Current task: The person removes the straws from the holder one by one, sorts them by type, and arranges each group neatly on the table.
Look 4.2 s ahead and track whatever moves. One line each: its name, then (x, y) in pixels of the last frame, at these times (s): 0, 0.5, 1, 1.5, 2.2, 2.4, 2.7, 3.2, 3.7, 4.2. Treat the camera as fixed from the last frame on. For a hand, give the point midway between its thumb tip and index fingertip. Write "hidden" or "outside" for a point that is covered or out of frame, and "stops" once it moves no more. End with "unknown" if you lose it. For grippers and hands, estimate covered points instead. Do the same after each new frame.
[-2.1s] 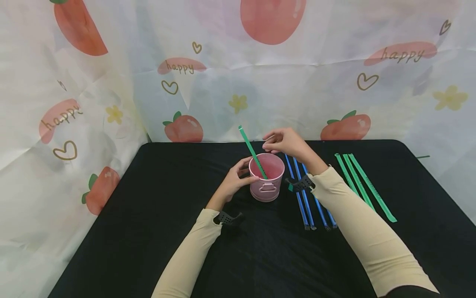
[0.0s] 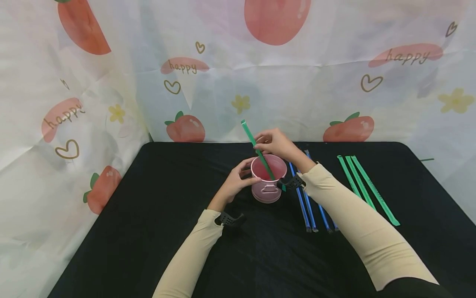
green wrapped straw: (260, 154) (262, 149) (264, 142) (265, 139) (267, 129) (270, 125) (274, 120) (283, 124) (300, 129) (319, 136)
right hand: (262, 145) (264, 138) (266, 131) (266, 127) (270, 118) (273, 114) (277, 109) (286, 112) (305, 115) (324, 120)

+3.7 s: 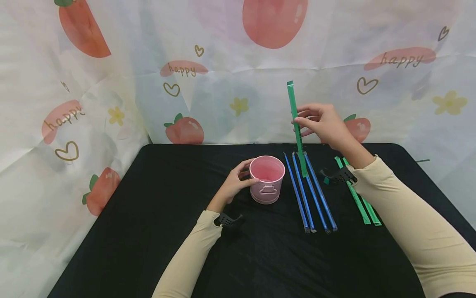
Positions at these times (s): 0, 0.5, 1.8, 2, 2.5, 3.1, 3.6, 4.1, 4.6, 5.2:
green wrapped straw: (297, 130) (316, 137) (371, 156) (377, 160) (390, 170) (393, 176) (389, 178) (390, 179) (387, 181) (384, 182)
right hand: (302, 117) (321, 122) (373, 140) (380, 144) (389, 153) (391, 158) (386, 161) (386, 161) (384, 162) (383, 165)

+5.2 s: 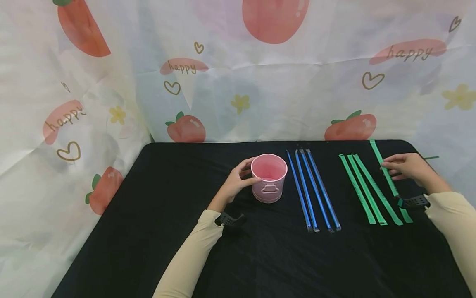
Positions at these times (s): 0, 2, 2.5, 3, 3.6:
right hand: (389, 163) (383, 172) (385, 168) (398, 161) (383, 152)

